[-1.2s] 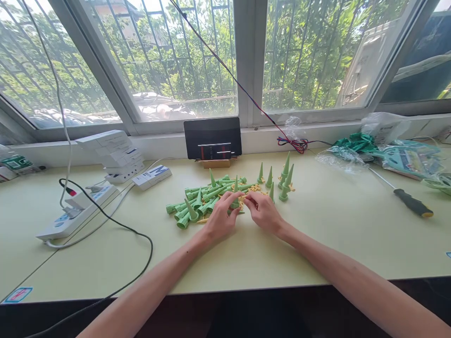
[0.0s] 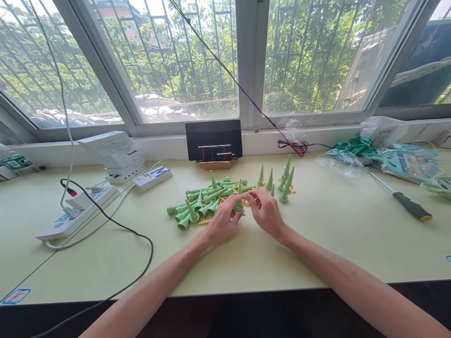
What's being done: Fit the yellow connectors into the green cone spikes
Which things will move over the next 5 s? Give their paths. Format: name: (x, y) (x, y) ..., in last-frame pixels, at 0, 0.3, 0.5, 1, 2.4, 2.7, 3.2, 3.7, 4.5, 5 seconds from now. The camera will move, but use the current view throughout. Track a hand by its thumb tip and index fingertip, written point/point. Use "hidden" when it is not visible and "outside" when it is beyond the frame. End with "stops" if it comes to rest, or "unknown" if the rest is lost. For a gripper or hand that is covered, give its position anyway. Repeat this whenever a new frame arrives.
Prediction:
green cone spike: (239, 198) (244, 201) (247, 198) (278, 177) (275, 179) (274, 183) stops
left hand: (241, 212)/(248, 199) (244, 216)/(256, 206) (244, 217)/(258, 207) (243, 211)/(253, 203) (242, 210)/(248, 209) (240, 207)/(246, 208) (241, 217)/(249, 221) (241, 217)/(247, 223) (235, 206)/(241, 208) (231, 195)/(234, 196)
right hand: (248, 196)/(246, 199) (249, 195)/(248, 198) (248, 197)/(253, 205) (279, 178)/(277, 183) (272, 176)/(276, 175) (270, 183)/(272, 179) (245, 213)/(241, 215) (245, 213)/(244, 218) (242, 206)/(245, 213) (250, 195)/(254, 204)

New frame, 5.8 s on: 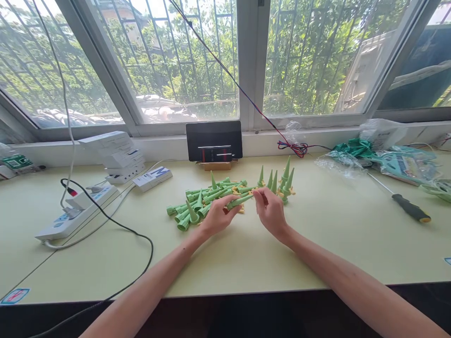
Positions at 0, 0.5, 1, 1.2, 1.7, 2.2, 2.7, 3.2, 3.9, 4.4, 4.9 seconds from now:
green cone spike: (238, 202) (229, 190) (229, 191) (233, 194) (235, 196) (235, 195) (229, 193) (229, 191) (233, 195) stops
small yellow connector: hidden hidden hidden hidden hidden (241, 207) (243, 204) (243, 197) (242, 196) (238, 202) (237, 203)
left hand: (242, 205)/(242, 201) (227, 188)/(234, 196) (229, 189)/(234, 198) (232, 192)/(235, 202) (237, 195)/(238, 205) (236, 194)/(237, 204) (228, 191)/(233, 200) (227, 191)/(234, 199) (233, 195)/(236, 200) stops
right hand: (255, 192)/(255, 200) (243, 205)/(243, 210) (243, 212)/(238, 211) (244, 213)/(238, 213) (244, 212)/(241, 215) (244, 206)/(246, 216) (244, 203)/(246, 214) (247, 199)/(242, 202) (247, 199)/(242, 199) (242, 204)/(236, 205) (241, 205)/(236, 205)

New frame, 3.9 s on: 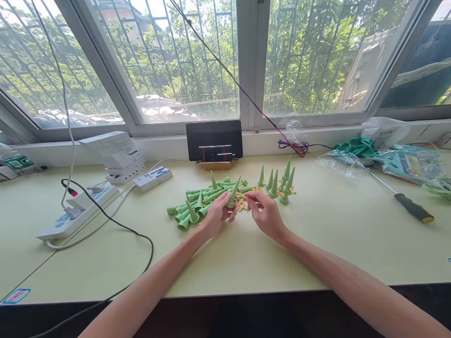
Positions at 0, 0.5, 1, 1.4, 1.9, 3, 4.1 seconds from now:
small yellow connector: (242, 195) (238, 202) (237, 202) (238, 203) stops
right hand: (247, 199)/(242, 198) (242, 204)/(237, 205) (241, 205)/(237, 205) (241, 205)/(239, 200) (241, 205)/(238, 200) (240, 207)/(239, 205) (241, 208)/(241, 207)

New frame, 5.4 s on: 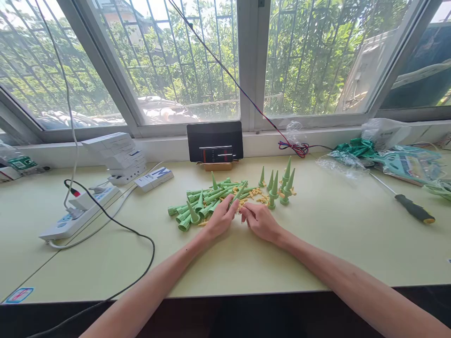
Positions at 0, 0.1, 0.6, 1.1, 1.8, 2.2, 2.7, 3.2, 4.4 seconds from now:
right hand: (241, 208)/(244, 222) (240, 208)/(243, 222) (239, 207)/(238, 215) (238, 209)/(240, 214) (241, 210)/(243, 209) (239, 208)/(244, 215) (239, 206)/(238, 217) (237, 211)/(242, 213) (239, 207)/(241, 221)

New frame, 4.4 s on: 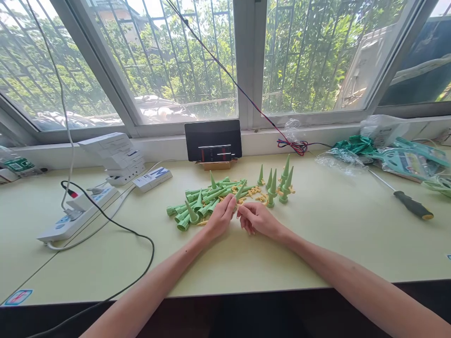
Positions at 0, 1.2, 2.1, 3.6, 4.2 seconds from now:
left hand: (236, 199)/(234, 210) (238, 200)/(234, 211) (239, 201)/(237, 209) (246, 210)/(243, 199) (246, 209)/(243, 199)
right hand: (238, 206)/(240, 220) (238, 211)/(247, 217) (238, 206)/(242, 214) stops

